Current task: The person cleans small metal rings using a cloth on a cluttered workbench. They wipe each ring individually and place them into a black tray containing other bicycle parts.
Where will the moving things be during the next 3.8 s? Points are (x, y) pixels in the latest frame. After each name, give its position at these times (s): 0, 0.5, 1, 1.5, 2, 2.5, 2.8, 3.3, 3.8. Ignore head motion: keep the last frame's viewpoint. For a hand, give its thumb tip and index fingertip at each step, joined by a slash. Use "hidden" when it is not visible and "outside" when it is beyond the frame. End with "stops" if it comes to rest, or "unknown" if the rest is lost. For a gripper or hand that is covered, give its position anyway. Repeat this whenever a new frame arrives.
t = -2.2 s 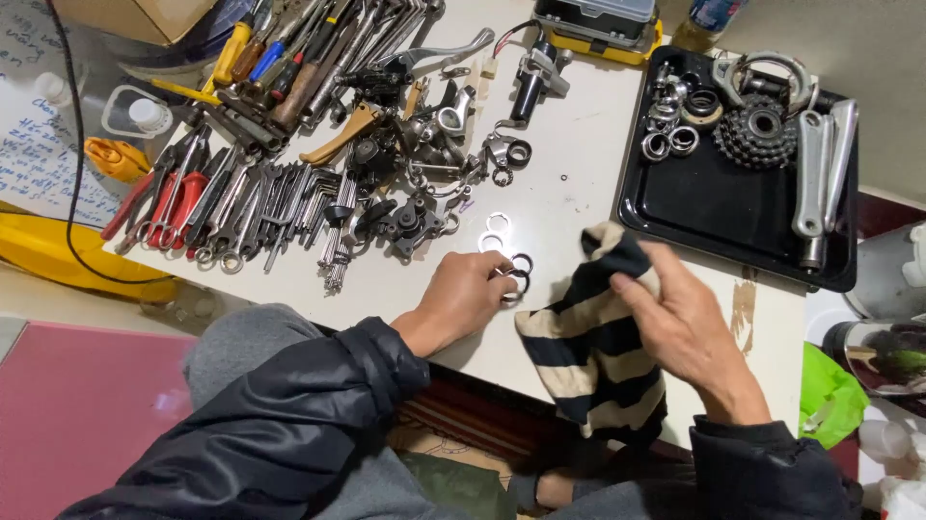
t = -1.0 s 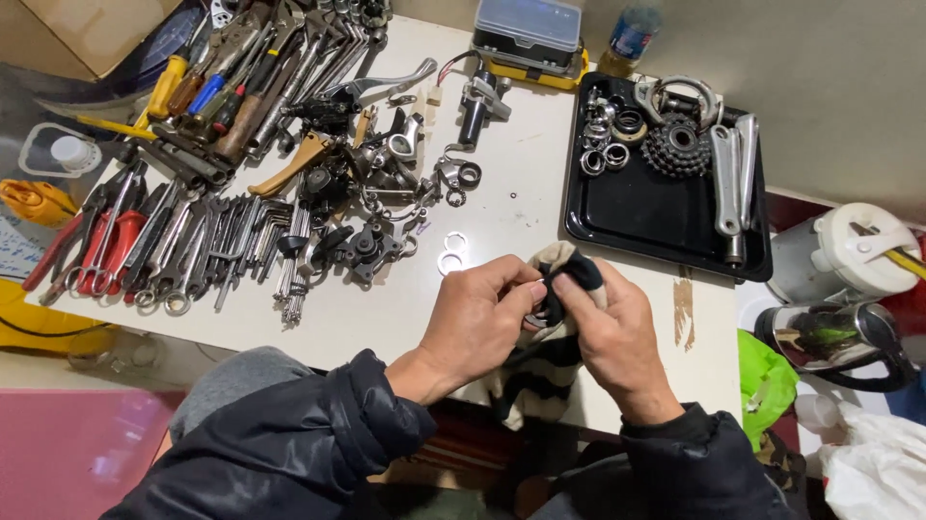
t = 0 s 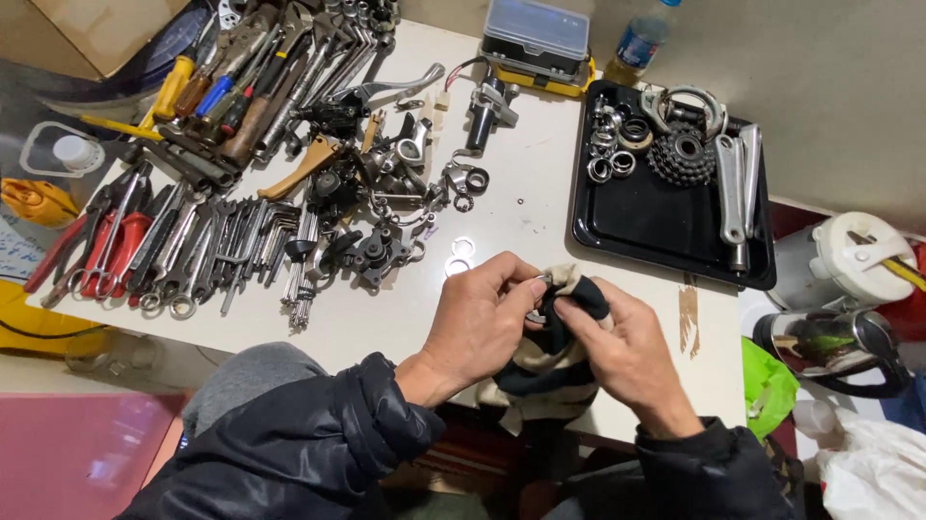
black and cream striped cloth: (550, 351) (565, 335) (567, 337) (573, 337) (570, 344) (555, 352) (567, 341) (553, 352) (550, 347)
left hand: (536, 281)/(540, 282) (545, 282)/(547, 286) (540, 278)/(542, 279) (536, 275)/(541, 278) (540, 277)/(544, 277) (558, 281)/(559, 272) (542, 271)/(543, 267) (553, 274)/(563, 280) (545, 278)/(549, 276)
right hand: (547, 295)/(554, 307) (601, 261)/(589, 279) (600, 266)/(584, 289) (613, 258)/(593, 273) (606, 259)/(587, 276) (565, 282)/(564, 281) (618, 268)/(596, 281) (570, 276)/(568, 293) (566, 280)/(561, 281)

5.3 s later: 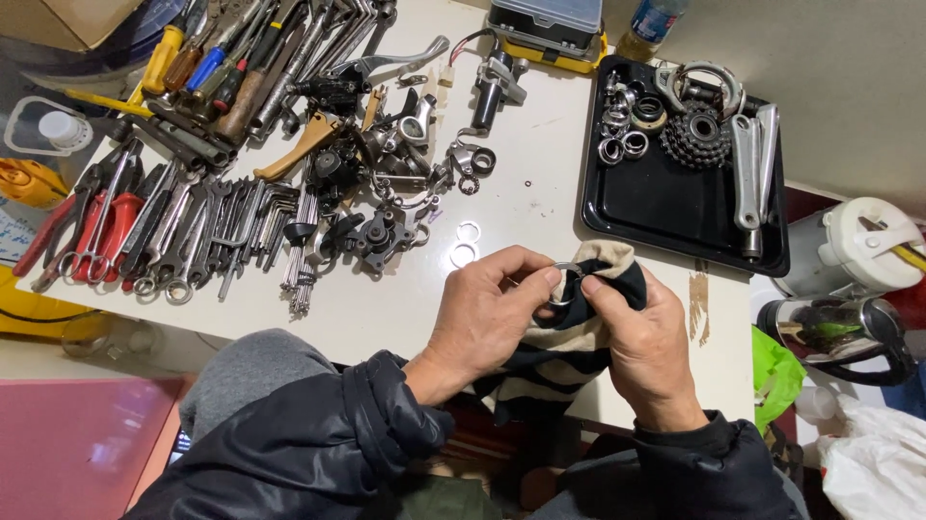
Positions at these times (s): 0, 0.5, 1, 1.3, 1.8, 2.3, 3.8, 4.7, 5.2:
black and cream striped cloth: (561, 338) (559, 335) (556, 339) (564, 331) (565, 333) (558, 337) (552, 347) (568, 329) (549, 352)
right hand: (588, 277)/(589, 272) (593, 273)/(593, 263) (577, 275)/(575, 272) (599, 266)/(599, 248) (592, 265)/(600, 247) (584, 258)/(582, 260) (584, 272)/(565, 277) (626, 245)/(612, 254) (574, 279)/(562, 298)

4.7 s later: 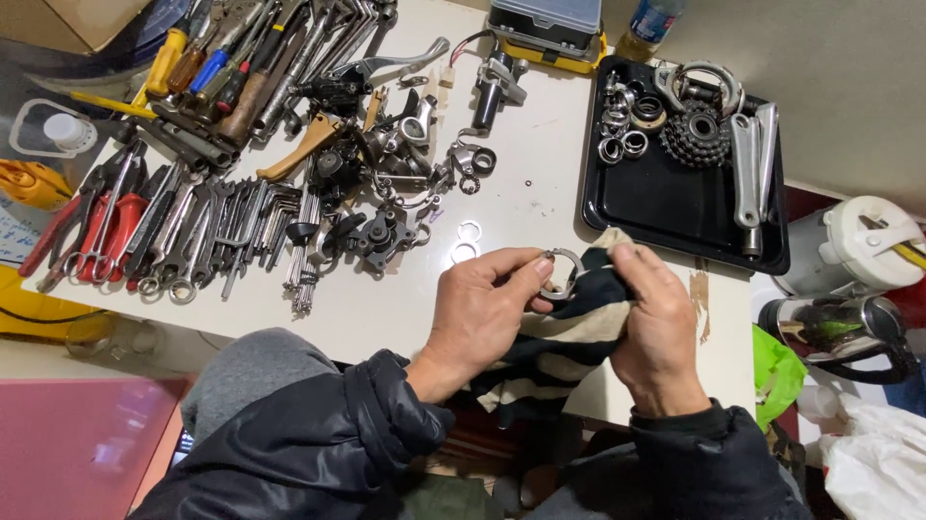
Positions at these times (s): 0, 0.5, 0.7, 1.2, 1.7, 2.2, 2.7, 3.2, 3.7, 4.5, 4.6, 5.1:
black and cream striped cloth: (564, 329) (546, 352) (551, 347) (551, 351) (553, 360) (548, 360) (546, 360) (559, 344) (535, 366) (596, 300) stops
large steel ring: (558, 273) (557, 291) (550, 297) (559, 286) (545, 296) (546, 280) (548, 287) (543, 267) (546, 269) (578, 303) (569, 292) (577, 302)
left hand: (545, 262)/(553, 255) (555, 264)/(561, 265) (555, 269)/(559, 273) (550, 270)/(558, 275) (537, 276)/(544, 282) (538, 267)/(541, 276) (540, 269)/(545, 279) (527, 255)/(531, 263) (536, 261)/(543, 272) (567, 294)/(570, 299) (557, 282)/(559, 291) (569, 285)/(570, 292)
right hand: (621, 246)/(607, 255) (570, 279)/(559, 299) (597, 265)/(585, 277) (577, 273)/(564, 285) (564, 292)/(559, 307) (566, 281)/(559, 292) (563, 277)/(559, 292) (609, 271)/(620, 272) (575, 344)/(561, 297) (619, 261)/(599, 242) (641, 251)/(606, 231) (640, 248)/(634, 206)

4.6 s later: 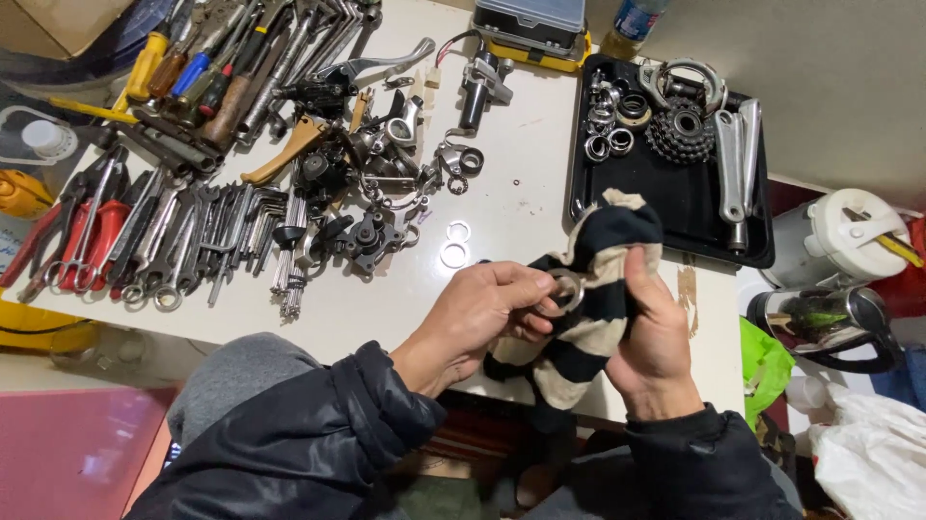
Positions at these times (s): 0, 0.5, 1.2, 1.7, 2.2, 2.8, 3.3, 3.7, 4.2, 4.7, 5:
black and cream striped cloth: (590, 300) (594, 300) (579, 314) (582, 314) (592, 309) (567, 317) (567, 312) (581, 315) (571, 314) (562, 305) (562, 316)
large steel ring: (561, 290) (570, 300) (555, 281) (567, 305) (560, 293) (545, 294) (541, 294) (553, 293) stops
left hand: (549, 280)/(552, 289) (561, 283)/(563, 290) (543, 263)/(548, 268) (557, 284)/(562, 287) (548, 275)/(557, 271) (537, 281)/(545, 273) (544, 294)/(562, 298) (549, 290)/(563, 293) (553, 301)/(559, 310) (542, 291)/(542, 323) (547, 300)/(549, 327)
right hand: (632, 249)/(597, 228) (631, 245)/(625, 204) (599, 300)/(593, 261) (597, 282)/(592, 252) (612, 259)/(606, 237) (552, 290)/(561, 275) (563, 286)/(577, 278) (572, 279)/(581, 274) (574, 256)/(572, 251) (564, 277)/(556, 287) (568, 274)/(557, 290)

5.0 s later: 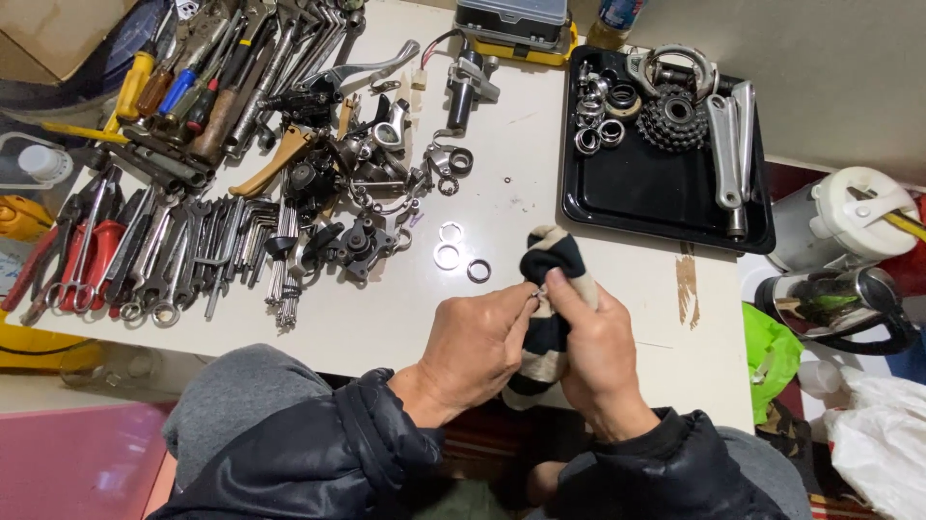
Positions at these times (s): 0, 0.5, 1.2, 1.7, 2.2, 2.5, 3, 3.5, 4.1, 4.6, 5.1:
black and cream striped cloth: (546, 311) (541, 311) (538, 325) (535, 323) (550, 315) (552, 320) (556, 318) (548, 304) (569, 306) (545, 322) (543, 330)
left hand: (528, 296)/(531, 323) (526, 291)/(536, 301) (527, 288)/(534, 313) (530, 287)/(541, 288) (527, 287)/(529, 271) (531, 282)/(537, 274) (531, 292)/(540, 292) (527, 296)/(538, 294) (527, 287)/(546, 279) (534, 296)/(549, 288) (541, 295)/(556, 290)
right hand: (549, 267)/(539, 284) (560, 265)/(534, 294) (565, 267)/(536, 285) (564, 270)/(539, 293) (542, 285)/(546, 280) (546, 289)/(547, 278) (554, 288)/(557, 268) (552, 311)/(541, 290) (568, 289)/(578, 230) (570, 268)/(543, 259) (575, 256)/(555, 276)

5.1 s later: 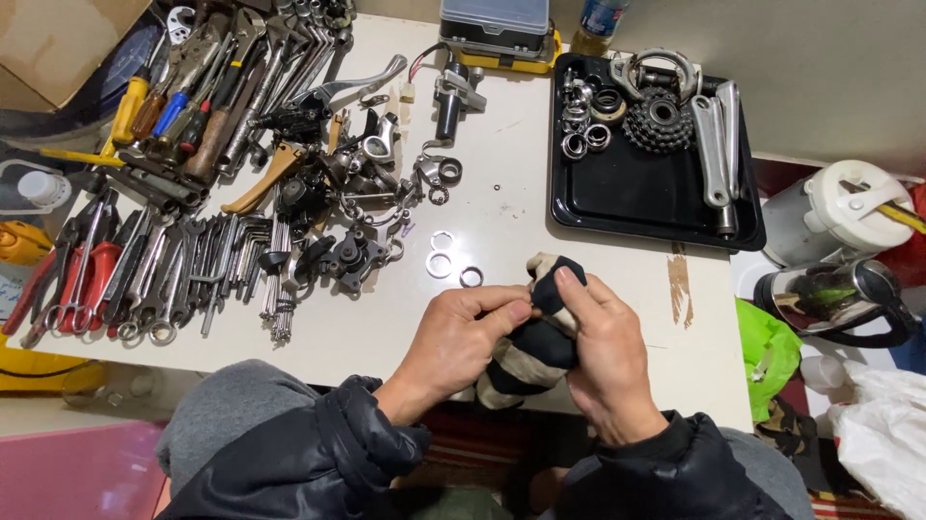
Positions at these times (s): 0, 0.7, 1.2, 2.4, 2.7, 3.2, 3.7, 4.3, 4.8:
black and cream striped cloth: (532, 335) (535, 331) (528, 336) (533, 328) (537, 335) (542, 331) (536, 325) (536, 336) (544, 319)
large steel ring: (534, 309) (531, 293) (532, 297) (541, 301) (543, 301) (542, 305) (536, 294) (529, 282) (537, 293)
left hand: (530, 300)/(545, 295) (524, 291)/(535, 284) (531, 301)/(542, 295) (536, 304)/(542, 304) (536, 307)/(544, 304) (539, 311)/(545, 309) (538, 313)/(544, 309) (510, 284)/(528, 288) (534, 291)/(538, 285)
right hand: (562, 261)/(543, 281) (576, 258)/(546, 270) (558, 260)/(535, 281) (545, 272)/(536, 285) (557, 259)/(543, 282) (566, 265)/(543, 299) (559, 286)/(536, 292) (543, 284)/(542, 283) (542, 299)/(538, 289)

